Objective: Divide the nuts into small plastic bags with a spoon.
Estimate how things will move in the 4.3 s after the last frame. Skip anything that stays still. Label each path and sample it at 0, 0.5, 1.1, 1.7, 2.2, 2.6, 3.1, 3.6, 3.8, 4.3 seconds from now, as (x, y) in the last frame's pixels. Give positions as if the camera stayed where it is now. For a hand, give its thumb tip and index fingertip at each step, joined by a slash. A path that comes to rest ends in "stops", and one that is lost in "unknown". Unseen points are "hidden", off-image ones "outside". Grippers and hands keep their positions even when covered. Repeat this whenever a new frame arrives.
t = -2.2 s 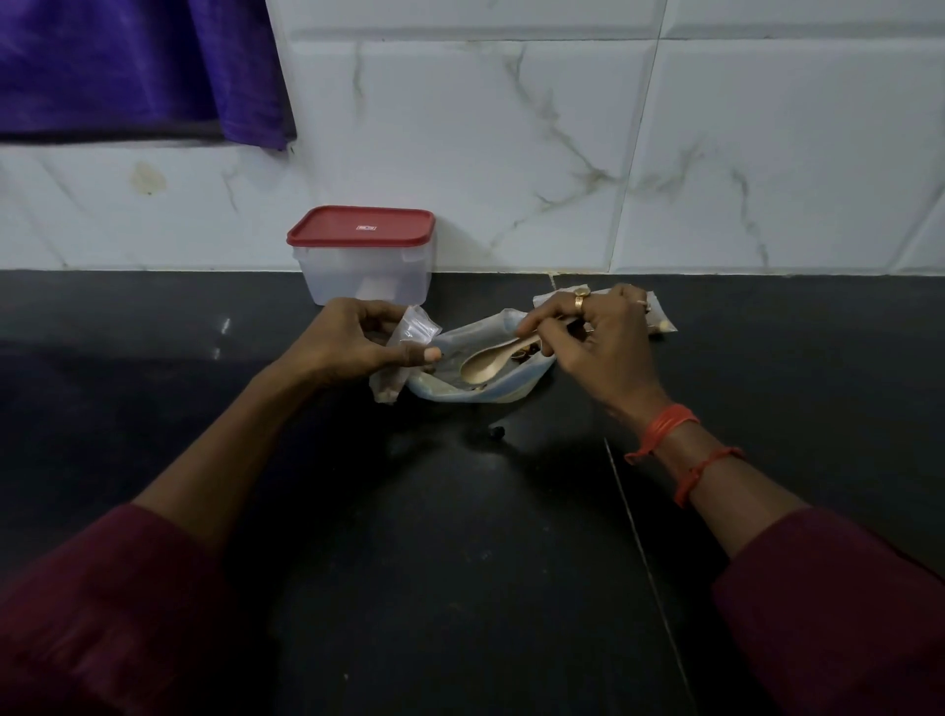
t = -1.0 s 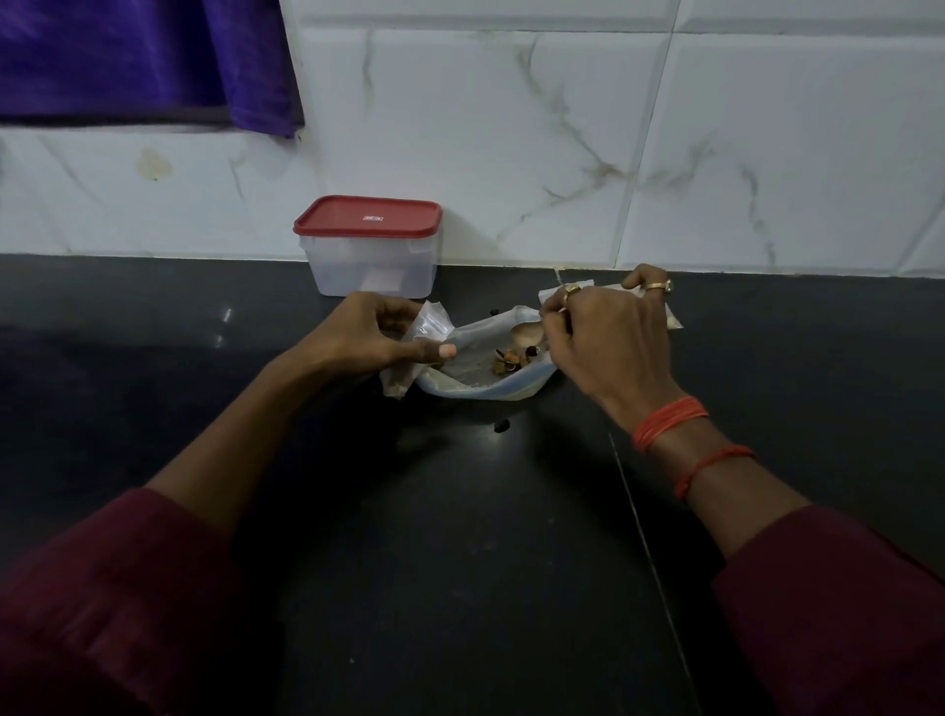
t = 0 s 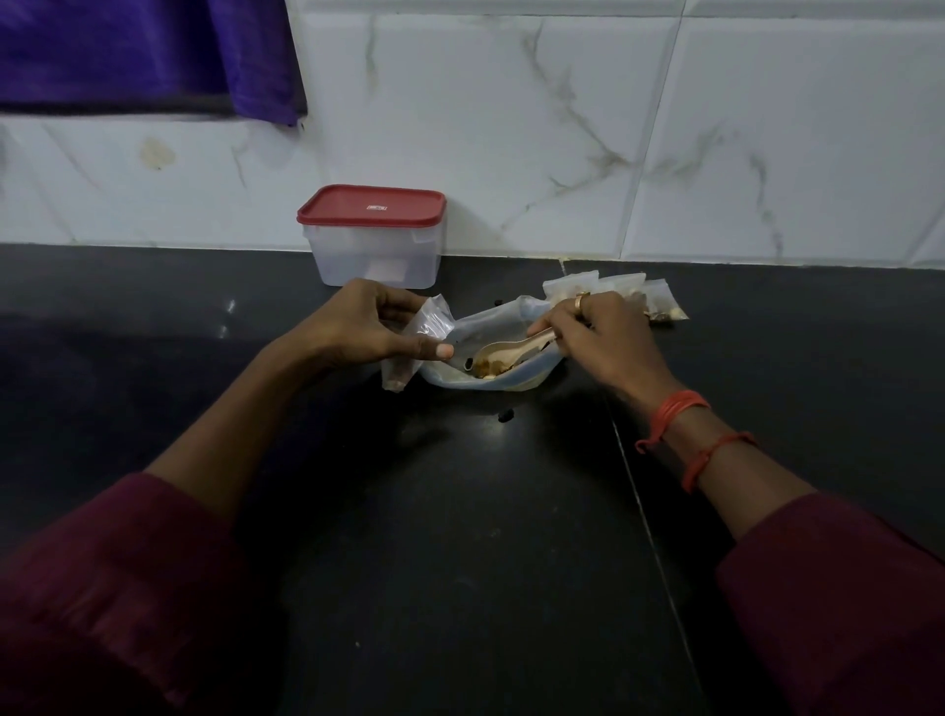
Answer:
small wooden spoon: (517, 351) (497, 359) (503, 301) (478, 302) (501, 319) (475, 331) (476, 328) (490, 338) (516, 334) (520, 338)
left hand: (445, 353)/(440, 318) (446, 349)/(445, 320) (450, 347)/(452, 313) (442, 349)/(445, 322) (428, 333)/(422, 316) (423, 343)/(426, 307) (416, 344)/(424, 302) (418, 349)/(430, 304) (421, 348)/(432, 303) (428, 354)/(438, 309)
right hand: (548, 310)/(522, 333) (540, 331)/(521, 362) (560, 294)/(523, 298) (520, 308)/(487, 288) (538, 293)/(511, 301) (504, 329)/(468, 306) (500, 329)/(476, 313) (527, 315)/(499, 319) (548, 299)/(526, 313) (559, 298)/(538, 314)

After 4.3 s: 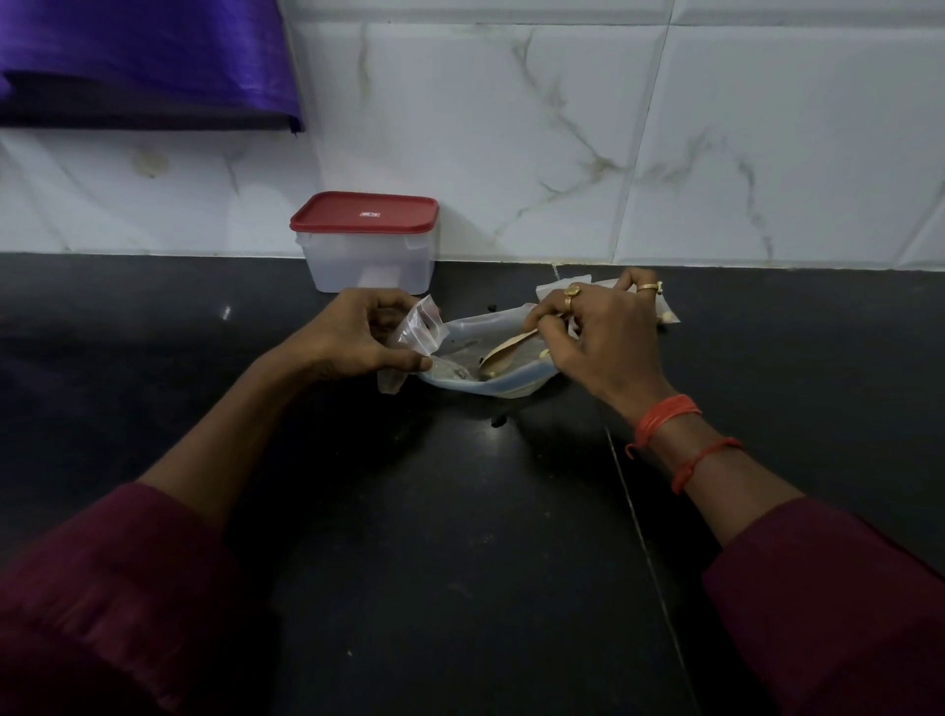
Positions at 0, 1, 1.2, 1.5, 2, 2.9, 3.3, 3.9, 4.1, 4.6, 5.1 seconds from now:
small wooden spoon: (512, 344) (550, 316) (536, 318) (536, 307) (530, 285) (547, 339) (555, 360) (529, 369) (520, 366) (526, 352) (520, 319)
large open plastic bag with blue rim: (486, 356) (493, 358) (495, 360) (492, 358) (503, 366) (510, 374) (516, 385) stops
left hand: (422, 360)/(431, 315) (434, 371)/(441, 324) (436, 373)/(443, 326) (434, 372)/(446, 321) (438, 371)/(449, 321) (435, 371)/(446, 323) (436, 375)/(446, 328) (437, 377)/(443, 332) (438, 376)/(444, 334) (444, 371)/(452, 338) (446, 372)/(451, 337)
right hand: (550, 304)/(531, 320) (557, 306)/(558, 300) (541, 298)/(538, 291) (537, 301)/(538, 298) (525, 280)/(529, 284) (540, 291)/(544, 305) (556, 314)/(568, 323) (554, 329)/(557, 340) (547, 330)/(550, 338) (564, 315)/(562, 326) (573, 290)/(566, 298)

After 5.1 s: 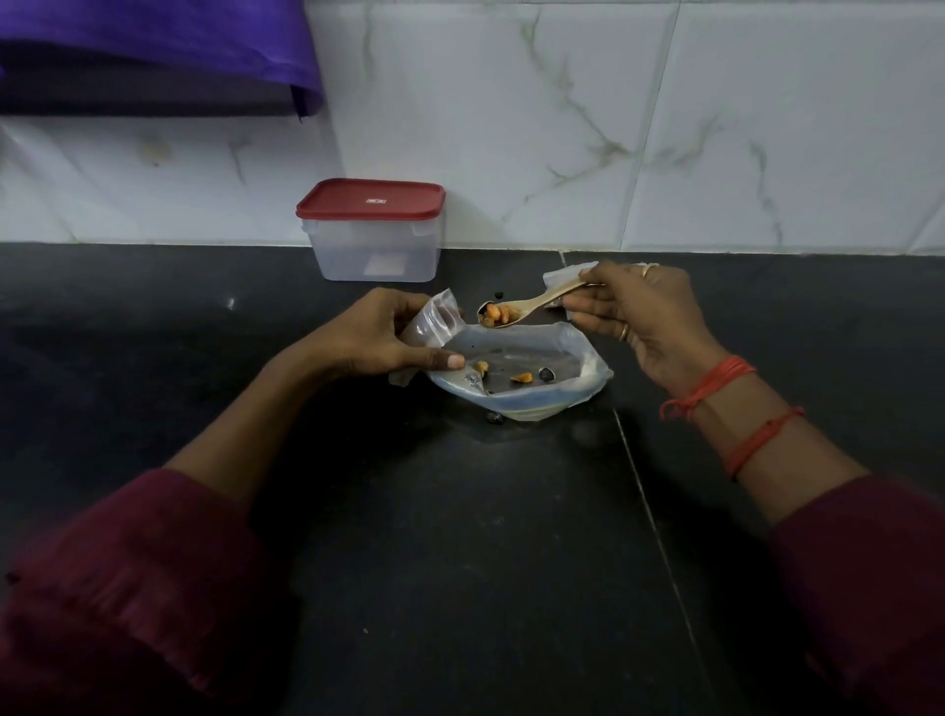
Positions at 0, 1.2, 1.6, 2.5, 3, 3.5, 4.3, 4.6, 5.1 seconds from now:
small wooden spoon: (529, 304) (469, 262) (449, 235) (450, 260) (467, 237) (581, 317) (567, 345) (559, 356) (576, 344)
small clear zip bag: (428, 332) (416, 323) (410, 315) (415, 317) (415, 311) (419, 315) stops
left hand: (455, 357)/(459, 323) (450, 322)/(445, 318) (444, 301)/(433, 304) (447, 305)/(447, 304) (429, 332)/(437, 315) (436, 328)/(443, 302) (435, 338)/(443, 308) stops
right hand: (582, 275)/(575, 283) (515, 227)/(512, 220) (499, 200)/(497, 190) (491, 244)/(482, 226) (522, 218)/(513, 206) (612, 245)/(603, 256) (596, 282)/(593, 289) (578, 298)/(592, 317) (611, 292)/(616, 298)

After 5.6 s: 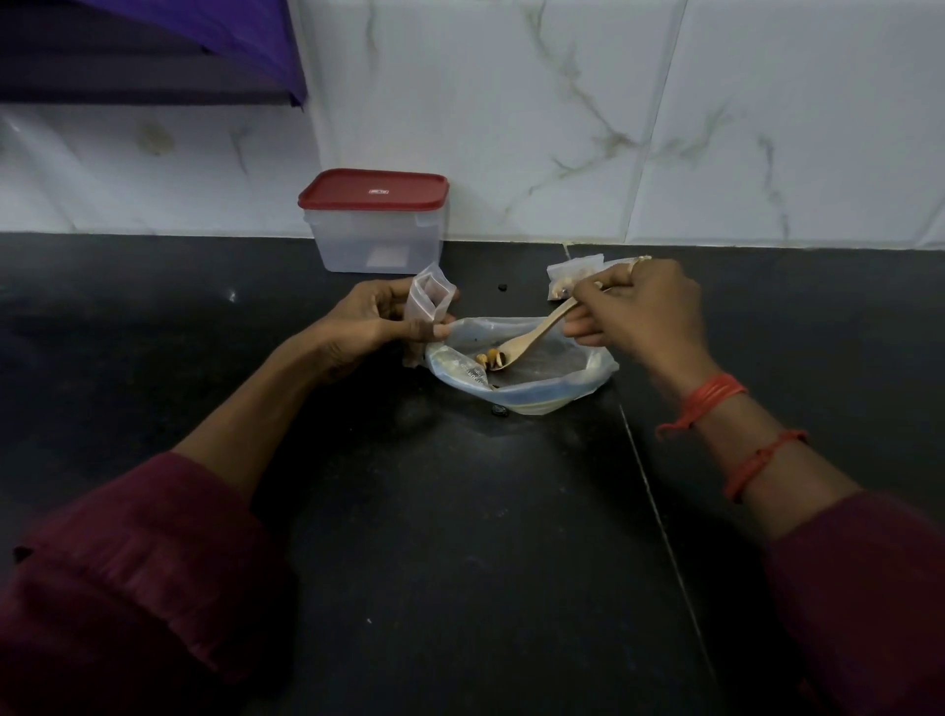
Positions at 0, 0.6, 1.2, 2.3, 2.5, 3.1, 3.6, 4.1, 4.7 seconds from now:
small wooden spoon: (534, 334) (534, 331) (512, 278) (547, 312) (530, 324) (517, 312) (521, 328) hidden hidden
small clear zip bag: (424, 312) (423, 310) (441, 315) (434, 290) (436, 275) (438, 271) (466, 288) (502, 316) (503, 301)
left hand: (437, 332)/(448, 300) (435, 330)/(447, 298) (458, 333)/(467, 311) (458, 302)/(459, 278) (460, 284)/(459, 267) (466, 273)/(462, 260) (502, 288)/(494, 269) (515, 324)/(519, 279) (510, 323)/(510, 285)
right hand: (579, 291)/(571, 297) (586, 294)/(576, 305) (583, 255)/(569, 257) (593, 283)/(591, 287) (580, 309)/(576, 303) (544, 300)/(544, 295) (529, 272)/(522, 266) (534, 279)/(532, 280) (518, 303)/(524, 275)

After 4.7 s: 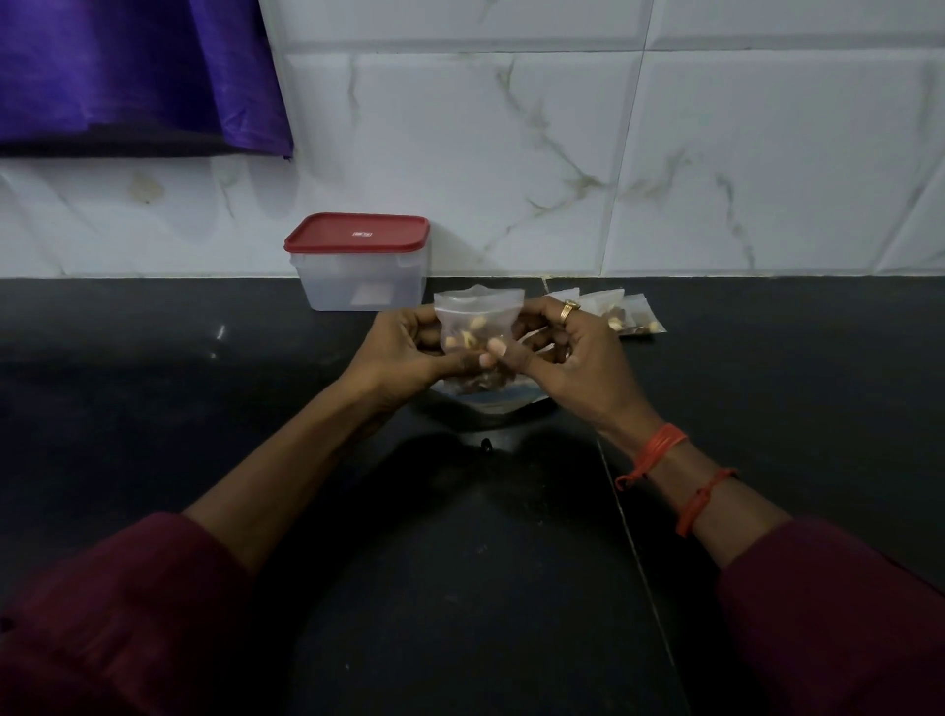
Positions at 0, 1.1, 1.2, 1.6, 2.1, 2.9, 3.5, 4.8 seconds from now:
small clear zip bag: (478, 340) (467, 333) (480, 344) (494, 361) (498, 375) (495, 373) (491, 361) (510, 375)
left hand: (485, 361)/(485, 324) (480, 338)/(472, 302) (493, 348)/(483, 306) (475, 325)/(476, 320) (487, 333)/(488, 328) (486, 332)/(480, 328) (469, 320)/(469, 316) (489, 332)/(485, 330)
right hand: (492, 342)/(499, 314) (500, 320)/(500, 312) (498, 319)/(497, 315) (502, 326)/(504, 317) (501, 338)/(502, 327) (504, 340)/(507, 332) (508, 331)/(510, 324) (504, 344)/(504, 329)

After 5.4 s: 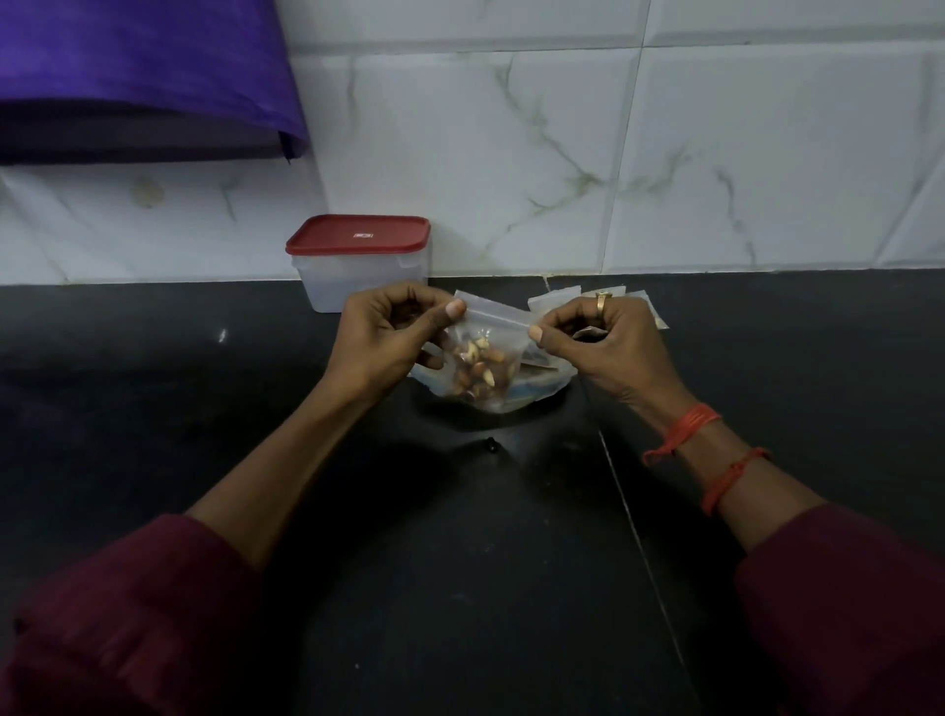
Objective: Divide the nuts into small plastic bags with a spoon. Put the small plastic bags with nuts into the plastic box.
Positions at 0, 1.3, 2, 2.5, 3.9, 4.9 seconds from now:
small wooden spoon: (543, 366) (543, 366) (543, 366) (543, 366) (488, 357) (454, 285)
small clear zip bag: (484, 353) (479, 319) (593, 246) (553, 290) (539, 303) hidden
large open plastic bag with blue rim: (498, 381) (498, 381) (498, 381) (498, 381) (491, 373) (450, 362)
left hand: (455, 310)/(456, 308) (470, 313)/(471, 314) (431, 308)/(430, 299) (429, 316)/(425, 304) (428, 341)/(428, 319) (415, 340)/(406, 330)
right hand: (532, 331)/(539, 328) (498, 332)/(496, 304) (605, 250)/(609, 245) (551, 288)/(567, 282) (524, 350)/(518, 346) (468, 284)/(465, 292)

